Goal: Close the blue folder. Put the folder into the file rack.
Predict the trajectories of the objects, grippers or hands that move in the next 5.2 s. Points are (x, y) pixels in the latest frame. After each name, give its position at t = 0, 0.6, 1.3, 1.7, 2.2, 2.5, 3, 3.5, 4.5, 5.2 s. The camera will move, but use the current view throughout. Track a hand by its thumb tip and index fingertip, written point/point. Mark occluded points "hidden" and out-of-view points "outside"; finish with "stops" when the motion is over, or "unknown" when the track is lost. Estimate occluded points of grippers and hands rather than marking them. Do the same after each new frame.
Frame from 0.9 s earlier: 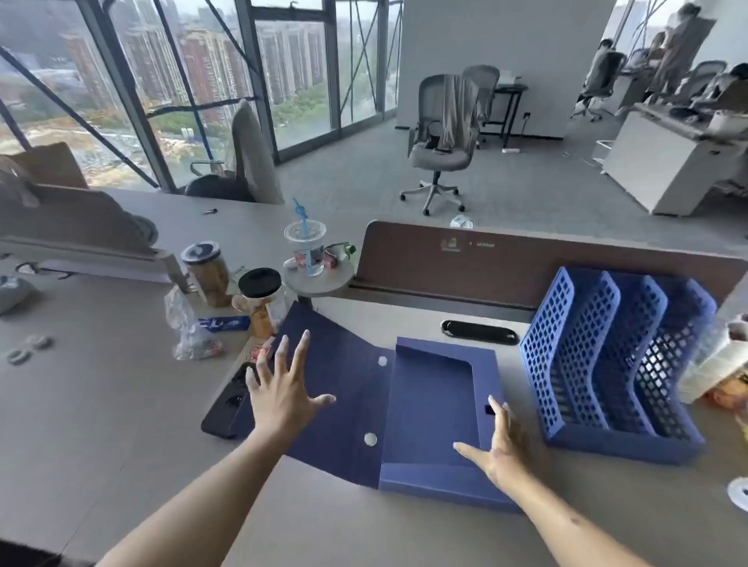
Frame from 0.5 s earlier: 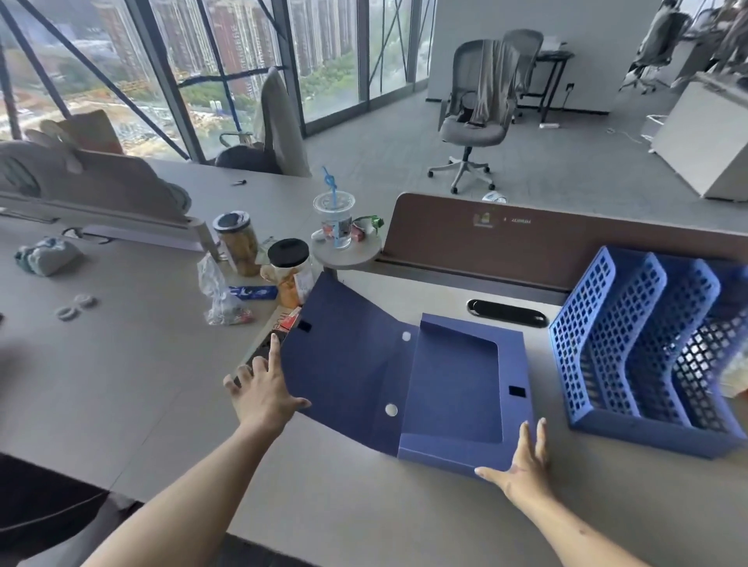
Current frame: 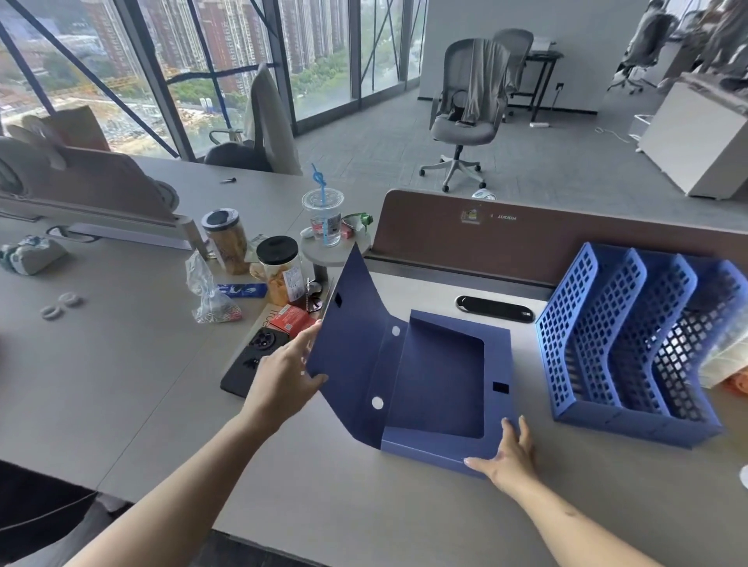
blue box folder: (442, 383) (439, 376) (455, 381) (455, 387) (454, 391) (455, 389) (448, 377) (517, 336) (679, 310) (652, 292)
left hand: (326, 376)/(320, 318) (441, 386)/(426, 336) (464, 401)/(417, 344) (464, 411)/(434, 354) (464, 417)/(439, 361) (467, 412)/(439, 356) (455, 388)/(413, 339) (503, 371)/(472, 301) (734, 288)/(670, 215) (651, 316)/(652, 228)
right hand: (464, 456)/(505, 418) (449, 347)/(460, 323) (495, 410)/(512, 375) (495, 417)/(515, 388) (498, 417)/(515, 385) (505, 403)/(515, 379) (495, 369)/(505, 372) (564, 326)/(588, 306) (714, 320)/outside (633, 335)/(686, 333)

